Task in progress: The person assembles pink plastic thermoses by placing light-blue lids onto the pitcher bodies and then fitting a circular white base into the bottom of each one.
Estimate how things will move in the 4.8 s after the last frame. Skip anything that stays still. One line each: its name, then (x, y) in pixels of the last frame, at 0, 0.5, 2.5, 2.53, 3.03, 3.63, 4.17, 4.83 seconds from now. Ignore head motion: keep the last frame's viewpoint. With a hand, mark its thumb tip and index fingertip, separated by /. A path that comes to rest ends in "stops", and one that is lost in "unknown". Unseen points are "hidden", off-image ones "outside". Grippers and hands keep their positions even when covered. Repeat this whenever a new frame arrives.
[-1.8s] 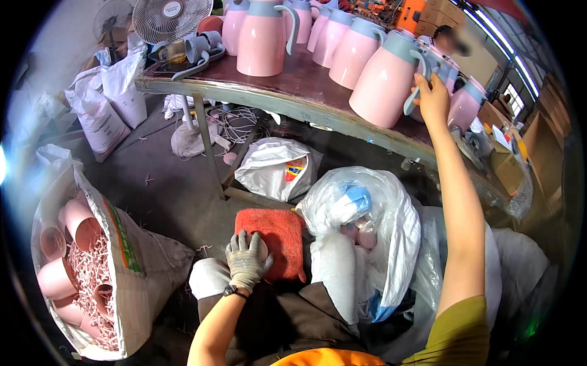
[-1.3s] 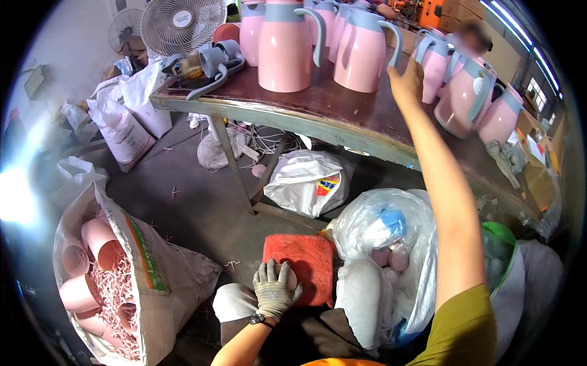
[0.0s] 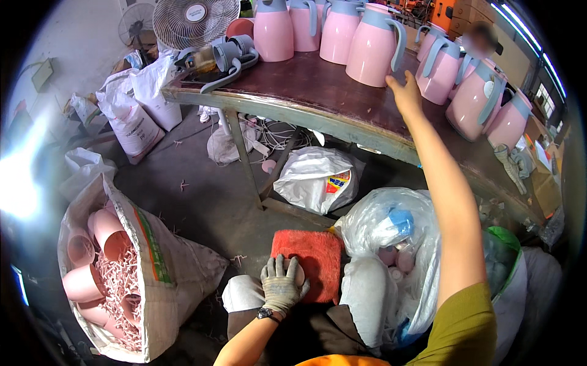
round wooden ring block: (296, 274) (286, 269) (260, 301) stops
left hand: (306, 281)/(295, 259) (298, 271)/(280, 252) outside outside outside outside outside outside
right hand: (388, 77)/(407, 71) (352, 270)/(350, 261) (333, 245)/(330, 237) (332, 247)/(329, 240) outside outside outside outside

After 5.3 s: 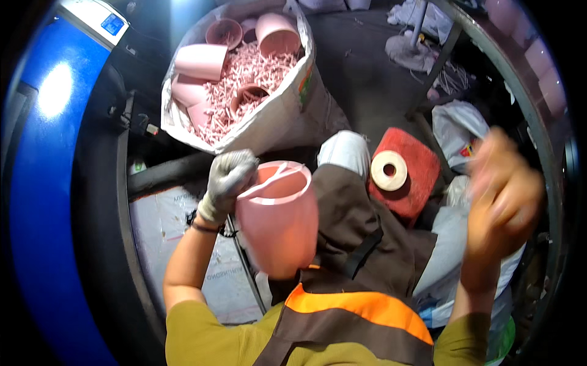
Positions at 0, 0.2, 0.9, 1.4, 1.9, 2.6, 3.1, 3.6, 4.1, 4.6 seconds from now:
pink pitcher body: (278, 220) (299, 213) (305, 206) (371, 246) (386, 257) (408, 262) (388, 250) (393, 253) (392, 256) (389, 260)
pink plastic sprue: (271, 181) (327, 169) (390, 207) (495, 240) hidden hidden hidden hidden hidden hidden
light-blue lid with spout and handle: hidden hidden hidden hidden hidden (466, 316) (436, 217) (441, 203) (425, 212) (422, 220)
left hand: (260, 166)/(250, 184) (291, 147)/(280, 167) (299, 165)/(288, 178) (381, 201)/(386, 194) (419, 221)/(420, 218) (439, 225)/(446, 223) (423, 213)/(437, 201) (421, 191)/(429, 208) (411, 181)/(424, 205) (417, 217)/(422, 212)
right hand: (410, 201)/(410, 185) (356, 133)/(354, 112) (406, 195)/(411, 193) (486, 247)/(478, 254) (410, 355)/(409, 357) (489, 333)/(487, 332) (439, 253)/(470, 234) (470, 224)/(466, 215) (450, 225)/(447, 221) (439, 234)/(441, 226)

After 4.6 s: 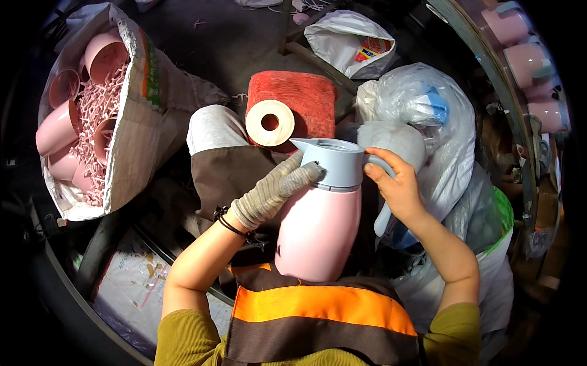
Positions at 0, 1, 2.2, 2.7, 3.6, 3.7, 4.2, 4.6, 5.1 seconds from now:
round wooden ring block: (270, 123) (270, 123) (270, 123) (281, 121) (194, 82) (200, 39) (362, 62) (376, 22) (307, 8)
pink pitcher body: (317, 231) (321, 241) (318, 244) (330, 220) (281, 110) (284, 110) (334, 124) (334, 124) (369, 111)
light-blue lid with spout and handle: (334, 163) (338, 170) (347, 176) (377, 159) (315, 75) (317, 73) (378, 91) (378, 91) (367, 63)
left hand: (321, 169)/(329, 154) (331, 188)/(330, 161) (341, 194)/(342, 164) (294, 142)/(285, 101) (209, 73)/(190, 44) (227, 41)/(202, 4) (366, 82)/(373, 25) (382, 53)/outside (324, 37)/outside
right hand: (364, 168)/(363, 155) (355, 212)/(336, 142) (360, 218)/(344, 148) (388, 206)/(377, 129) (334, 117)/(323, 32) (340, 119)/(334, 27) (405, 115)/(411, 85) (375, 125)/(386, 85) (384, 120)/(386, 110)

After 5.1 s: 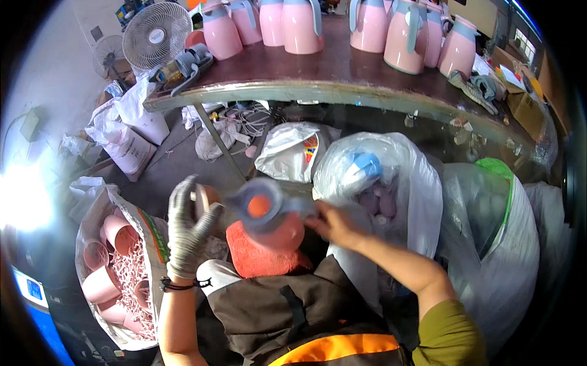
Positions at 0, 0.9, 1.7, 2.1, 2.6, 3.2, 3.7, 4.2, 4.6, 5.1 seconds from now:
round wooden ring block: (205, 203) hidden (250, 251) stops
pink pitcher body: (278, 232) (296, 232) (244, 232) (262, 242) (242, 238) (233, 249) (236, 269) (231, 236) (276, 81) (306, 61)
light-blue lid with spout and handle: (260, 205) (345, 198) (288, 204) (311, 224) (298, 233) (281, 241) (276, 256) (287, 210) (338, 30) hidden
pink screw stopper cap: hidden hidden hidden (334, 207) hidden hidden (303, 251) (320, 188) (371, 12) hidden
left hand: (226, 209)/(203, 179) (267, 276)/(267, 250) (207, 241)/(211, 236) (220, 245)/(226, 245) (218, 268)/(214, 263) (207, 275)/(210, 276) (193, 256)/(201, 254) (185, 247)/(189, 236) (225, 232)/(227, 225) (219, 290)/(222, 292)
right hand: (308, 222)/(312, 211) (357, 215)/(344, 221) (356, 207)/(362, 200) (334, 227)/(337, 181) (318, 227)/(305, 218) (305, 211)/(291, 216) (308, 287)/(288, 244) (318, 196)/(309, 173) (351, 18)/outside (331, 62)/(324, 44)

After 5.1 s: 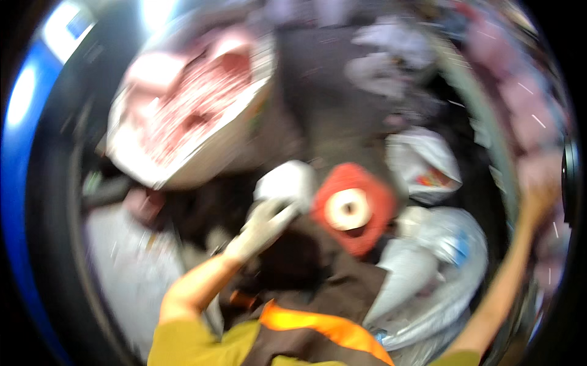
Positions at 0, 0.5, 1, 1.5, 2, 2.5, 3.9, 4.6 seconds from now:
pink pitcher body: (144, 205) (148, 201) (171, 229) (227, 253) (195, 258) (252, 246) (357, 301) (338, 303)
pink plastic sprue: hidden hidden (179, 226) (188, 237) (200, 253) (301, 245) hidden hidden
left hand: (290, 210)/(287, 210) (155, 203)/(145, 195) (163, 206)/(167, 193) (246, 231)/(257, 222) (205, 223)/(217, 214) (279, 266)/(269, 254) (357, 259)/(368, 260) (352, 268)/(359, 261)
right hand: (532, 178)/(543, 167) (477, 169)/(484, 154) (209, 249)/(195, 231) (262, 257)/(268, 259) (236, 276)/(217, 265) (311, 259)/(320, 257) (381, 339)/(384, 344) (442, 336)/(446, 325)

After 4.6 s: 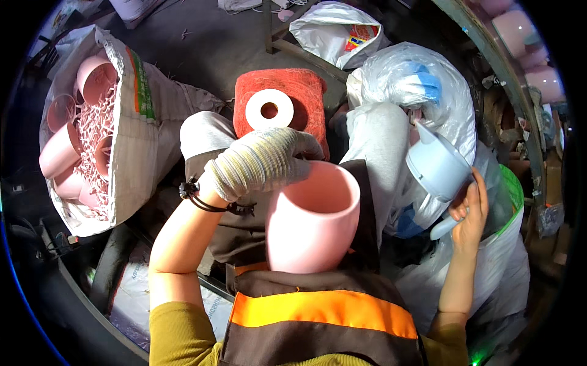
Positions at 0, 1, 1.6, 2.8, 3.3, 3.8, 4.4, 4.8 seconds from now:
round wooden ring block: (270, 111) (270, 111) (270, 111) (274, 108) (203, 95) (211, 108) (220, 100) (248, 80)
pink pitcher body: (313, 220) (300, 214) (298, 217) (309, 231) (301, 159) (256, 107) (261, 110) (267, 113)
light-blue lid with spout and handle: (438, 167) (310, 147) (301, 153) (329, 164) (346, 75) (285, 67) (290, 65) (303, 78)
left hand: (303, 171)/(310, 159) (263, 134)/(300, 137) (287, 154)/(305, 146) (287, 116)/(265, 82) (220, 99)/(192, 78) (225, 115)/(195, 91) (236, 104)/(207, 81) (260, 87)/(240, 62)
right hand: (472, 185)/(467, 169) (349, 137)/(345, 133) (338, 147)/(338, 140) (340, 205)/(327, 150) (356, 126)/(348, 59) (298, 111)/(279, 56) (328, 91)/(306, 26) (354, 99)/(318, 39)

